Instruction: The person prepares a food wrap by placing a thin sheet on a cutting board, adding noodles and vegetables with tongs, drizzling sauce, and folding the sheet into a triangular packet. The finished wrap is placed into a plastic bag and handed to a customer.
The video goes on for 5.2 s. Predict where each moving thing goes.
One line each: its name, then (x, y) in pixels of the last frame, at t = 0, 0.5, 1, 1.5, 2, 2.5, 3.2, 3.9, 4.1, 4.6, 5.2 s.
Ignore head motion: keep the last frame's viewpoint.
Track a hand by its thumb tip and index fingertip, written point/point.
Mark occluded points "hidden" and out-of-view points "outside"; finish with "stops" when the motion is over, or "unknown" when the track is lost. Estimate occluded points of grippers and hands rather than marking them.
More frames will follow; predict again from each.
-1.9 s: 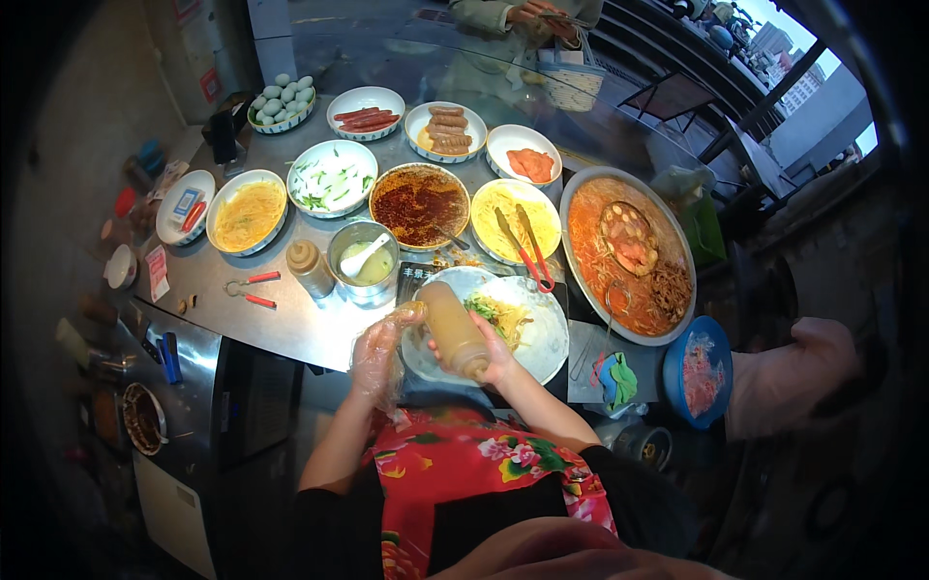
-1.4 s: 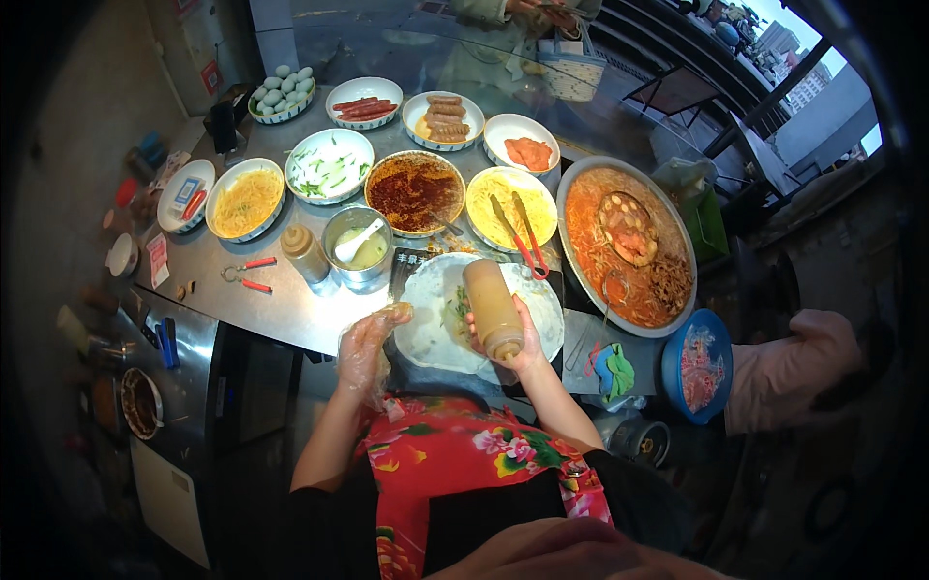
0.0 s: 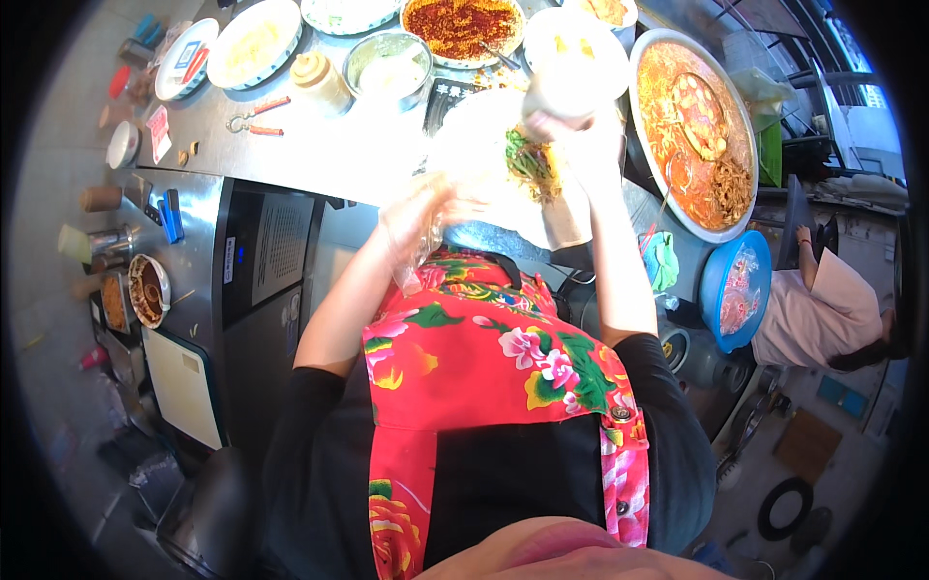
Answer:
brown sauce squeeze bottle: (572, 75) (361, 124) (353, 129) stops
red-handled tongs: hidden (582, 69) (559, 177) (524, 193) (557, 178) (562, 188) (580, 220) (581, 200) (581, 78) stops
thin white wrap with noodle filling: (511, 162) (511, 162) (511, 162) (511, 162) (511, 162) (511, 162) (511, 162) (511, 162) (514, 168) (516, 163) (533, 150)
left hand: (458, 179)/(477, 175) (390, 140)/(346, 105) (404, 195)/(394, 178) (510, 212)/(509, 196) (489, 142)/(488, 131) (497, 120)/(506, 111) (482, 172)/(485, 160) (494, 216)/(491, 205) (503, 244)/(504, 237) (500, 228)/(489, 219) (521, 195)/(532, 171)
right hand: (543, 118)/(574, 93) (577, 69)/(587, 53) (566, 198)/(577, 170) (549, 215)/(561, 188) (578, 216)/(581, 186) (573, 209)/(582, 181) (574, 243)/(593, 219) (608, 225)/(603, 179) (593, 99)/(604, 74) (530, 221)/(534, 217) (576, 186)/(583, 175)

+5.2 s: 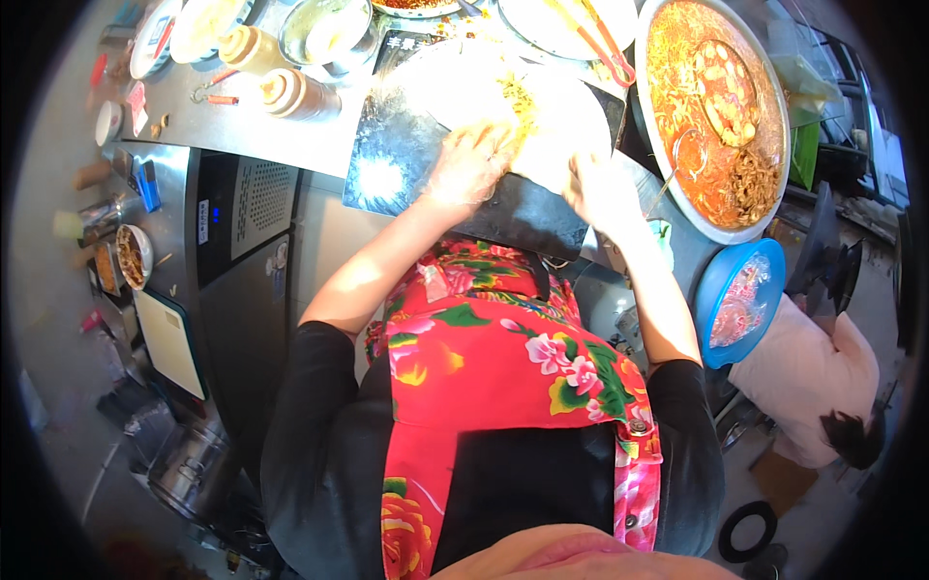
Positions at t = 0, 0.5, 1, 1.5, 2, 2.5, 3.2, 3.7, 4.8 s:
thin white wrap with noodle filling: (515, 113) (487, 101) (471, 98) (447, 96) (439, 71) (467, 126) stops
left hand: (496, 165)/(511, 138) (502, 168)/(506, 152) (486, 153)/(473, 129) (462, 118)/(420, 85) (444, 67)/(437, 54) (464, 148)/(447, 96) (584, 292)/(595, 269) (453, 185)/(459, 187) (556, 292)/(561, 277)
right hand: (565, 160)/(574, 148) (489, 116)/(493, 112) (530, 104)/(490, 81) (466, 117)/(431, 87) (463, 70)/(447, 43) (485, 148)/(482, 109) (579, 283)/(587, 276) (574, 263)/(576, 265) (617, 303)/(610, 278)

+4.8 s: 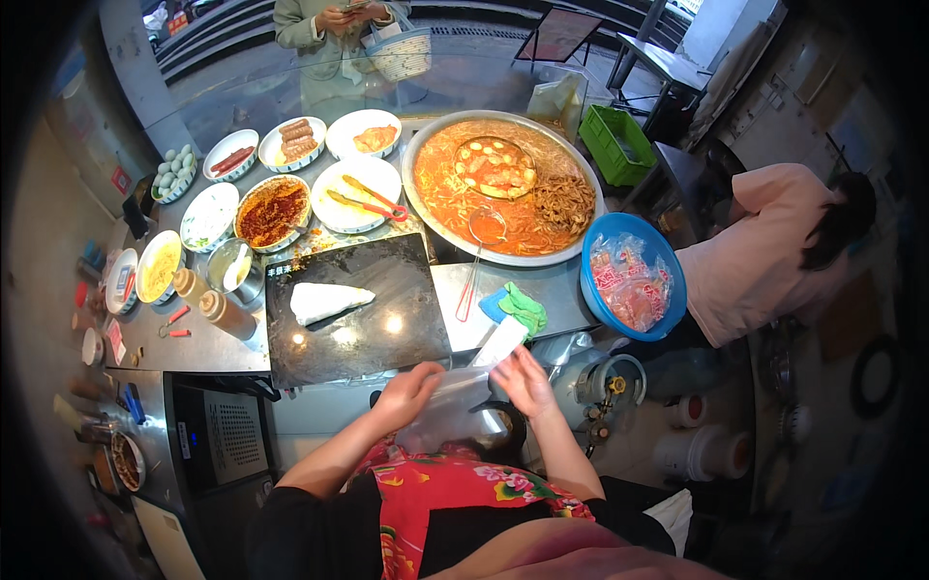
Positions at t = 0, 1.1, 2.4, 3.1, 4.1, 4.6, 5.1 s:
thin white wrap with noodle filling: (327, 302) (327, 302) (327, 302) (327, 300) (383, 305) (404, 326) (402, 310)
clear plastic bag: (462, 399) (398, 356) (402, 377) (330, 313) (379, 292) (402, 298) (401, 306)
left hand: (440, 382)/(442, 372) (353, 347)/(365, 346) (326, 405)/(343, 396) (325, 303)/(325, 277) (381, 297)/(398, 294) (392, 303)/(415, 303) (398, 301)/(402, 262)
right hand: (499, 361)/(485, 350) (464, 334)/(462, 328) (445, 295)/(441, 311) (343, 315)/(342, 295) (366, 332)/(358, 314) (411, 266)/(402, 254) (384, 308)/(365, 262)

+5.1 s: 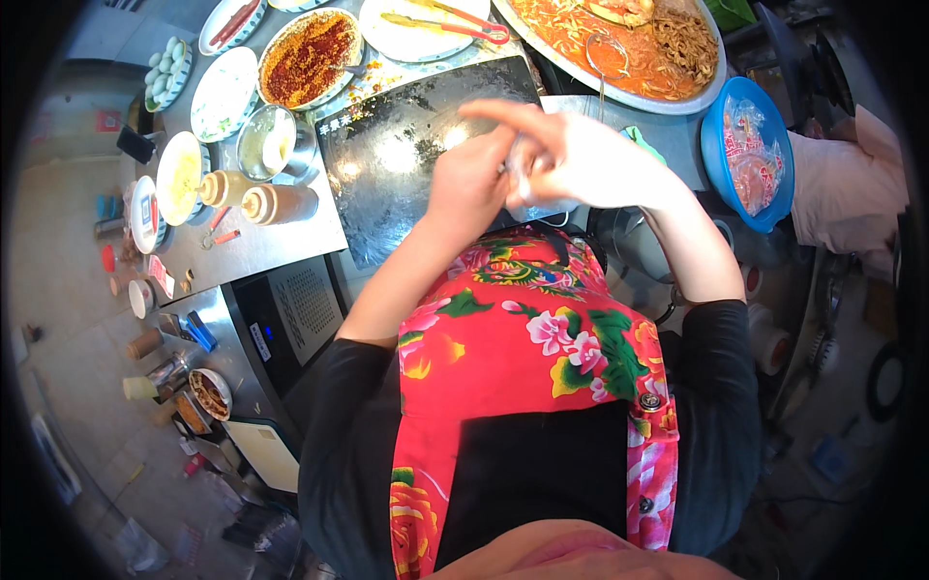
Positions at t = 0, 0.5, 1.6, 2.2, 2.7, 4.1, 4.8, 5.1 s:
thin white wrap with noodle filling: (534, 188) (521, 170) outside outside outside hidden hidden hidden
clear plastic bag: (534, 183) (517, 162) outside outside outside hidden hidden hidden
green and blue cloth: (642, 144) (642, 144) (631, 162) (636, 158) (638, 153) (633, 152) (647, 157) (647, 157)
left hand: (520, 167)/(527, 117) (452, 190)/(460, 194) unknown
right hand: (519, 197)/(474, 120) (543, 114)/(535, 88) (645, 179)/(649, 157) (643, 187)/(646, 167) (644, 180)/(646, 160) (642, 166)/(642, 145) (489, 186)/(483, 161) (447, 219)/(441, 194)

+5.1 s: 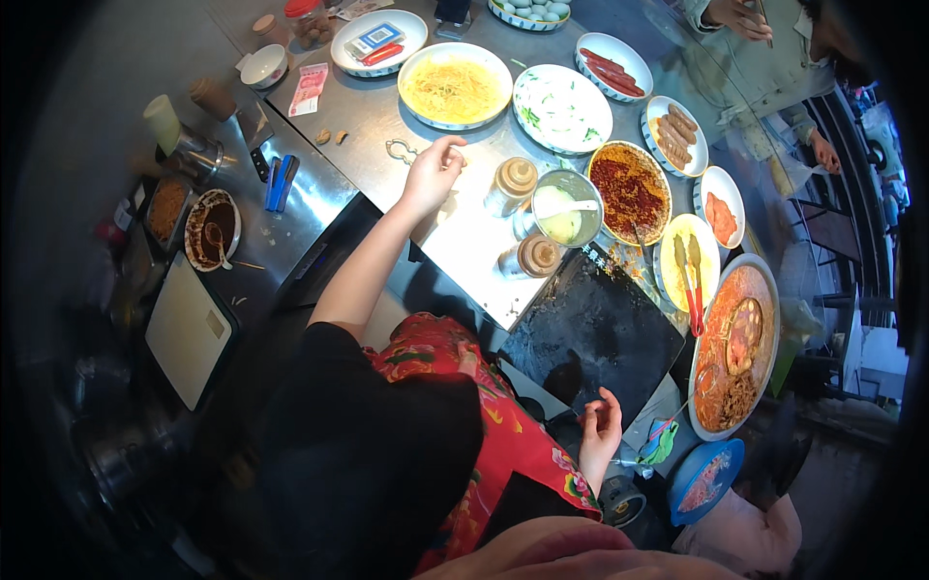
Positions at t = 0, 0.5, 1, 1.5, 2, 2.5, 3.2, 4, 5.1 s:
black smartphone: (453, 9) (453, 9) outside (464, 9) (463, 8) outside (628, 6) (617, 10) (465, 9)
left hand: (459, 159)/(464, 147) (460, 34)/(454, 24) (484, 5)/outside (455, 30)/(451, 9) (458, 31)/(450, 9) (476, 13)/outside (617, 36)/outside (611, 42)/outside (466, 9)/(455, 7)
right hand: (591, 405)/(602, 389) (566, 382)/(577, 367) (549, 307)/(562, 296) (577, 309)/(591, 301) (569, 304)/(584, 295) (571, 303)/(581, 293) (580, 340)/(592, 330) (586, 316)/(596, 306) (572, 288)/(580, 281)

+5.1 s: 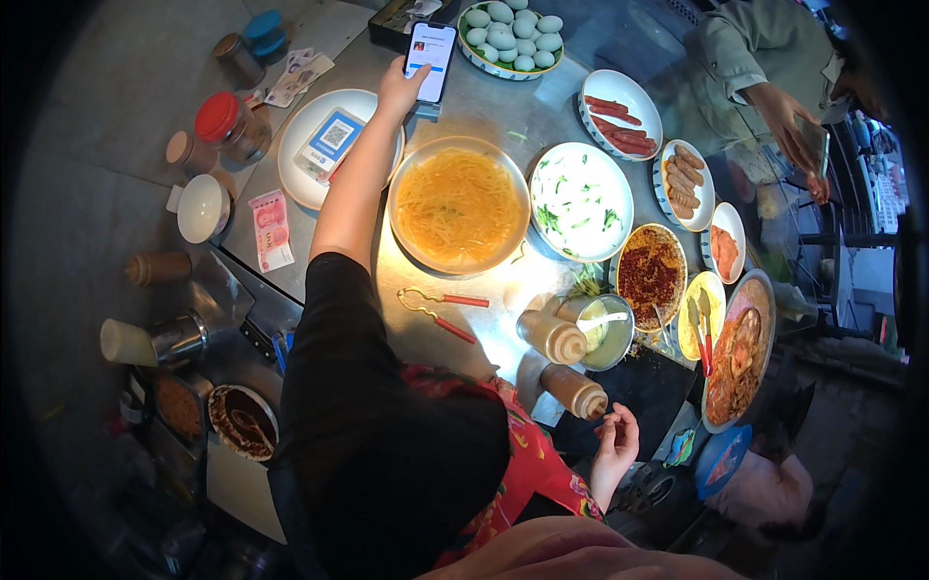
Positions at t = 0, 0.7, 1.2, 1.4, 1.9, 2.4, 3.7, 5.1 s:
white bowl with cucumber shreds: (581, 202) (574, 192) (625, 189) (648, 210) (602, 498) outside outside outside
left hand: (429, 65)/(411, 59) (547, 219)/(546, 223) (551, 204)/(563, 193) (563, 226)/(582, 187) (579, 490)/(595, 463) outside/(543, 579) outside outside
right hand: (611, 417)/(615, 406) (602, 450)/(605, 441) (585, 482)/(589, 474) (536, 487)/(541, 480) (480, 490)/(483, 486) outside outside outside

